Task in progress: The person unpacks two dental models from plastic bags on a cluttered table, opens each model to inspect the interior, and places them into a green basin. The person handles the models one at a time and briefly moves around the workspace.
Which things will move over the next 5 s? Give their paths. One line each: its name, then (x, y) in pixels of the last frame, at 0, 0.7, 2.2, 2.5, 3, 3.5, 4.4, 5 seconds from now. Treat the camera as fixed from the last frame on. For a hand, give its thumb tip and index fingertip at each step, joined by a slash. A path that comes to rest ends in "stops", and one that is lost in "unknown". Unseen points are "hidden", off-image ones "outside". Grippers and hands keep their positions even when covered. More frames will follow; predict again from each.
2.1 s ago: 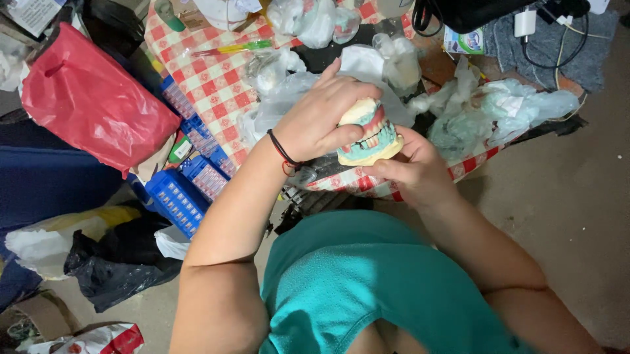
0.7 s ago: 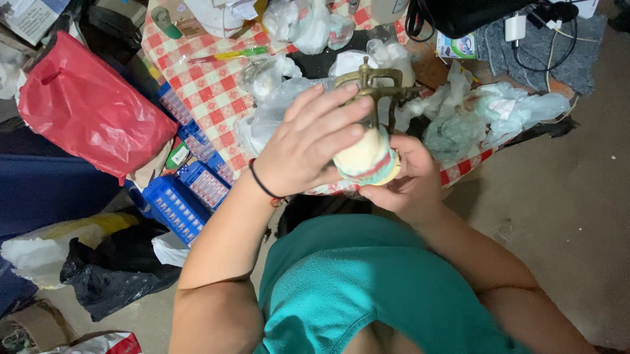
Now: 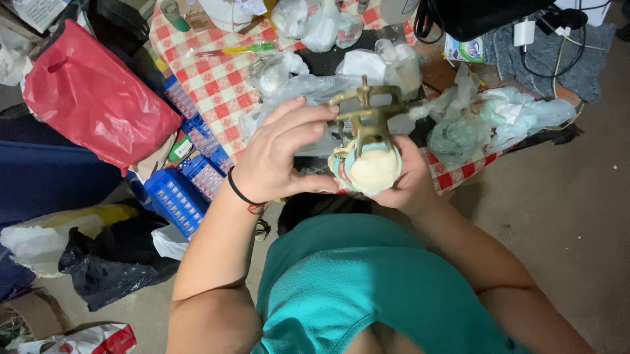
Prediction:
dental model on brass articulator: (366, 146) (359, 140) (358, 160) (359, 163) (355, 101) (394, 134) (427, 144) (424, 156)
large translucent plastic bag: (320, 103) (320, 103) (320, 103) (320, 103) hidden hidden (334, 114) (351, 105)
white handwritten paper slip: hidden hidden hidden hidden hidden hidden (295, 128) (333, 130)
left hand: (339, 193)/(327, 128) (361, 169)/(355, 111) (347, 141)/(347, 131) (347, 138)/(350, 129) (370, 136)/(355, 64) (359, 136)/(398, 106) (316, 144)/(306, 140) (324, 149)/(315, 118)
right hand: (365, 189)/(373, 140) (376, 178)/(371, 139) (373, 187)/(365, 145) (369, 189)/(366, 145) (392, 127)/(375, 97) (425, 98)/(391, 92) (454, 120)/(414, 120) (448, 125)/(413, 124)

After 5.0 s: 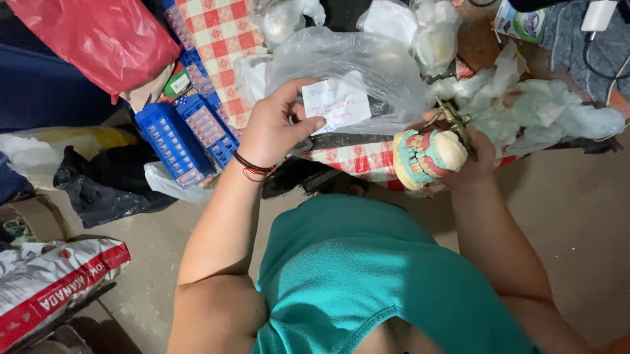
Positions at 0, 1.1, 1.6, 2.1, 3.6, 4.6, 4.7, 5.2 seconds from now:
dental model on brass articulator: (433, 150) (448, 193) (529, 261) outside outside outside outside outside
large translucent plastic bag: (340, 74) (340, 74) (379, 36) outside outside outside outside outside
left hand: (322, 124)/(317, 85) (329, 139)/(326, 60) (339, 75)/(324, 61) (613, 148)/(608, 130) outside outside outside outside
right hand: (471, 121)/(431, 111) (495, 186)/(472, 163) (573, 268)/(556, 247) outside outside outside outside outside

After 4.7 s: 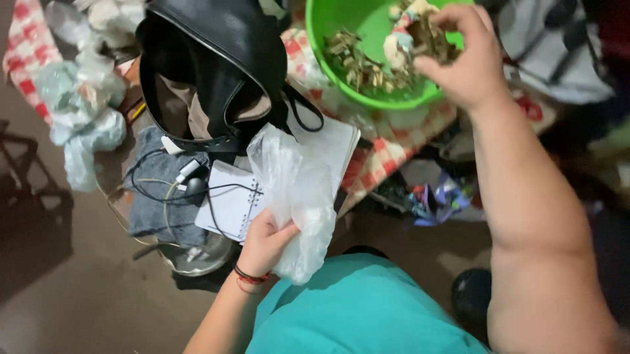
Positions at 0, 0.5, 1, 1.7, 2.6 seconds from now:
dental model on brass articulator: (415, 39) outside (359, 11) (356, 14) outside
large translucent plastic bag: (295, 200) (334, 159) (342, 150) (338, 149) outside
left hand: (302, 221)/(300, 208) (351, 174)/(343, 165) (360, 166)/(349, 155) (351, 169)/(344, 156) outside
right hand: (421, 61)/(433, 21) (353, 6)/outside (355, 24)/(349, 4) (364, 20)/(350, 5) outside

